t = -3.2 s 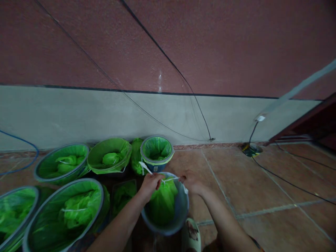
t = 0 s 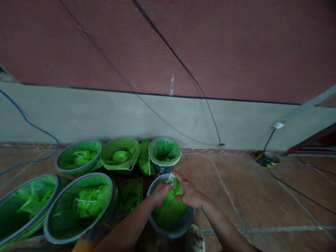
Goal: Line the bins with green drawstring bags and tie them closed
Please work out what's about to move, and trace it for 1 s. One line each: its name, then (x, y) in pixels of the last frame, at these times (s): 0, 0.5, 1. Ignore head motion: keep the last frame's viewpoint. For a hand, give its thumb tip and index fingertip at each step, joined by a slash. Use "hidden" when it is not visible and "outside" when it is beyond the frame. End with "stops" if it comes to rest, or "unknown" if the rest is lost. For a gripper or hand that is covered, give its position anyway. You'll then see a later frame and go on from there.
left hand: (174, 187)/(176, 188) (176, 182)/(172, 168) (173, 187)/(175, 179)
right hand: (176, 199)/(172, 174) (174, 181)/(178, 191) (173, 180)/(175, 169)

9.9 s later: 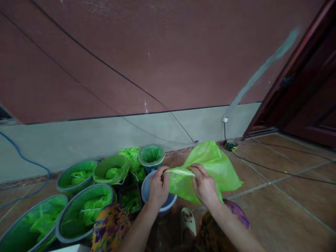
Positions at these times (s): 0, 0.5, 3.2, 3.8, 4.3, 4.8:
empty green drawstring bag: (205, 174) (200, 177) (130, 223) (104, 246) (115, 242) (127, 202)
left hand: (168, 174)/(170, 171) (155, 177)/(161, 170) (111, 216)/(110, 215) outside outside (77, 225)/(76, 200)
right hand: (196, 177)/(187, 168) (244, 181)/(232, 169) (143, 221)/(139, 213) (137, 211)/(139, 201) (145, 195)/(147, 184) (171, 181)/(164, 166)

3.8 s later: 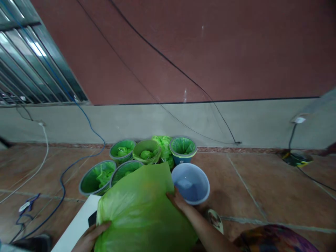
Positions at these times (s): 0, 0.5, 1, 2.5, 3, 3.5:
empty green drawstring bag: (143, 210) (153, 212) (167, 184) (165, 223) (170, 221) (227, 224)
left hand: (115, 229)/(114, 219) (116, 214)/(112, 205) (129, 188)/(128, 168) (129, 210)/(136, 209) (133, 214)/(133, 210) unknown
right hand: (168, 193)/(169, 185) (180, 182)/(180, 172) (214, 178)/(205, 160) (205, 194)/(195, 204) (218, 220)/(213, 216) outside

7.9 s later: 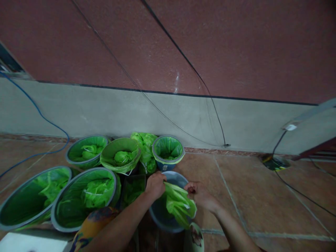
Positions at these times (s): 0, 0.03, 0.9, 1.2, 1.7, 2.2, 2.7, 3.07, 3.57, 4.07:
empty green drawstring bag: (178, 203) (179, 203) (179, 209) (174, 206) (181, 204) (175, 220) (168, 212) (168, 207) (171, 211) (174, 210)
left hand: (163, 184)/(167, 184) (162, 183)/(166, 183) (161, 181)/(164, 178) (164, 180)/(168, 180) (167, 180)/(170, 181) (175, 187)/(177, 184) (171, 182)/(173, 181) (171, 182)/(173, 185) (171, 183)/(172, 184) (165, 180)/(167, 178)
right hand: (186, 197)/(184, 195) (187, 198)/(185, 195) (199, 184)/(195, 186) (192, 193)/(188, 184) (200, 185)/(196, 186) (183, 186)/(177, 184) (185, 186)/(181, 181) (186, 183)/(181, 186) (184, 189)/(182, 180) unknown

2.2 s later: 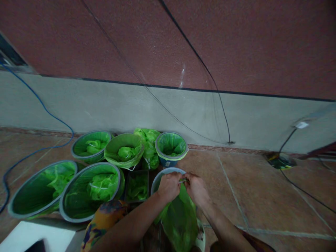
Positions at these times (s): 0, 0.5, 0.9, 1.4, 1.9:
empty green drawstring bag: (179, 216) (171, 207) (172, 203) (174, 207) (178, 206)
left hand: (179, 183)/(181, 181) (175, 179)/(177, 178) (175, 178)/(176, 181) (175, 179)/(176, 181) (168, 176)/(171, 175)

